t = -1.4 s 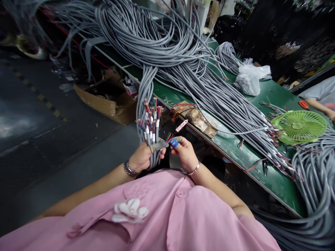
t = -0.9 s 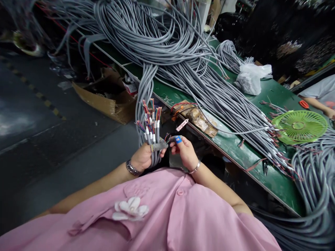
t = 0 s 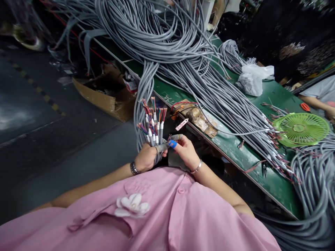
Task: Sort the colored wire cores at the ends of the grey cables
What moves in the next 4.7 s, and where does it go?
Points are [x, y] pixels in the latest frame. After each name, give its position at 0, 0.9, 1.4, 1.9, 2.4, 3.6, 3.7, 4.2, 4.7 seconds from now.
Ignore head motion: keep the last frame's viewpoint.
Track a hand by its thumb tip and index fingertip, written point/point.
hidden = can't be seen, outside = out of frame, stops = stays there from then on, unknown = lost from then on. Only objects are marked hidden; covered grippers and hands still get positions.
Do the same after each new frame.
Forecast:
bundle of grey cables with colored wire ends: [153, 135] [154, 132] [161, 126] [162, 125] [164, 126] [160, 128] [160, 128] [159, 128] [157, 127]
left hand: [169, 146]/[166, 148] [168, 143]/[166, 144] [170, 139]/[170, 138] [168, 137]/[171, 138] [170, 137]/[172, 138] [173, 138]/[173, 138] [174, 139]/[173, 139] [173, 140]/[171, 142] [173, 138]/[172, 137]
right hand: [169, 143]/[172, 140] [186, 133]/[179, 136] [186, 126]/[183, 131] [188, 122]/[179, 126] [188, 119]/[180, 123] [188, 119]/[181, 122] [188, 119]/[181, 122] [192, 120]/[181, 123] [190, 124]/[184, 128]

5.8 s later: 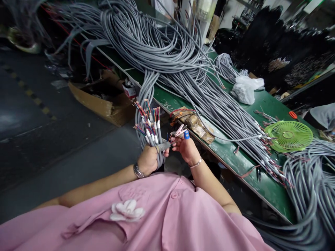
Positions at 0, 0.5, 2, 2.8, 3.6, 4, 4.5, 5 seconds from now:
bundle of grey cables with colored wire ends: [153, 136] [161, 139] [156, 138] [158, 132] [157, 133] stops
left hand: [169, 145]/[167, 146] [173, 153]/[170, 155] [171, 149]/[168, 152] [170, 145]/[169, 145] [170, 146]/[167, 148] [170, 143]/[168, 145] stops
right hand: [183, 132]/[175, 136] [172, 145]/[174, 146] [173, 143]/[173, 145] [188, 129]/[178, 131] [189, 127]/[178, 130] [187, 127]/[178, 131] [190, 126]/[178, 130] [185, 129]/[180, 131]

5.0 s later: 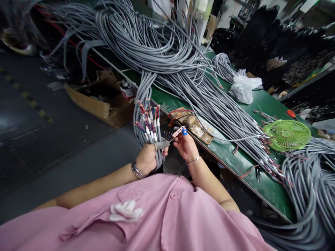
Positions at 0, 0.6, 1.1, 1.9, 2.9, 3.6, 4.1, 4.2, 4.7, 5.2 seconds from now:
bundle of grey cables with colored wire ends: [152, 134] [153, 134] [153, 136] [156, 140] [158, 133] stops
left hand: [168, 143]/[166, 145] [168, 142]/[166, 144] [168, 145]/[166, 146] [167, 154]/[166, 155] [173, 144]/[171, 146] stops
right hand: [183, 130]/[178, 132] [186, 126]/[178, 129] [189, 130]/[175, 133] [168, 149]/[168, 148] [185, 128]/[177, 130] [184, 129]/[177, 132] [185, 128]/[178, 130] stops

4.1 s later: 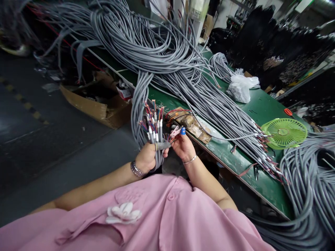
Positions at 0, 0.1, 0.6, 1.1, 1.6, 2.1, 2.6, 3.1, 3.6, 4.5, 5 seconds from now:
right hand: [182, 127]/[175, 129] [182, 127]/[176, 129] [182, 128]/[176, 130] [183, 128]/[175, 129] [182, 130]/[176, 131] [182, 127]/[176, 129] [186, 127]/[175, 129] [181, 128]/[175, 131] [181, 129]/[176, 130] [175, 138]/[170, 140] [168, 145]/[170, 146]

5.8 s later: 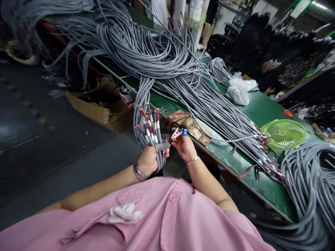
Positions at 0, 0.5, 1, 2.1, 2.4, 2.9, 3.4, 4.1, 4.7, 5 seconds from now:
bundle of grey cables with colored wire ends: [152, 136] [152, 137] [149, 138] [150, 138] [149, 141] [150, 145] [129, 141] [137, 136] [141, 137] [141, 136]
left hand: [169, 145]/[168, 144] [169, 146]/[167, 147] [165, 146]/[165, 147] [166, 146]/[166, 147] [165, 149]/[165, 148] [165, 156]/[165, 156] [143, 144]/[145, 147] [153, 141]/[154, 143] [160, 141]/[160, 145] [161, 144]/[161, 145]
right hand: [184, 129]/[176, 133] [184, 128]/[177, 132] [182, 131]/[176, 134] [187, 131]/[178, 134] [186, 135]/[180, 138] [169, 153]/[166, 150] [162, 156]/[159, 151] [152, 170]/[152, 156] [159, 167]/[159, 151] [156, 164]/[159, 155]

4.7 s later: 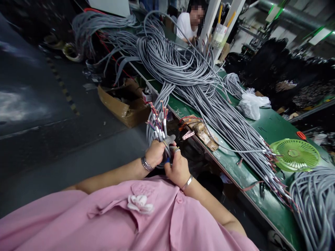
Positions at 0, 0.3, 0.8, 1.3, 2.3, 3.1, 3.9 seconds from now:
bundle of grey cables with colored wire ends: [159, 132] [160, 131] [151, 129] [162, 134] [166, 138] stops
single grey cable with white sleeve: [167, 149] [168, 151] [176, 151] [171, 155] [171, 156] stops
left hand: [174, 138]/[173, 142] [175, 140]/[175, 142] [163, 137]/[163, 139] [173, 147]/[174, 144] [176, 151]/[175, 151] stops
right hand: [168, 162]/[171, 148] [167, 159]/[171, 152] [172, 162]/[172, 159] [165, 168]/[167, 165] [180, 147]/[180, 149] stops

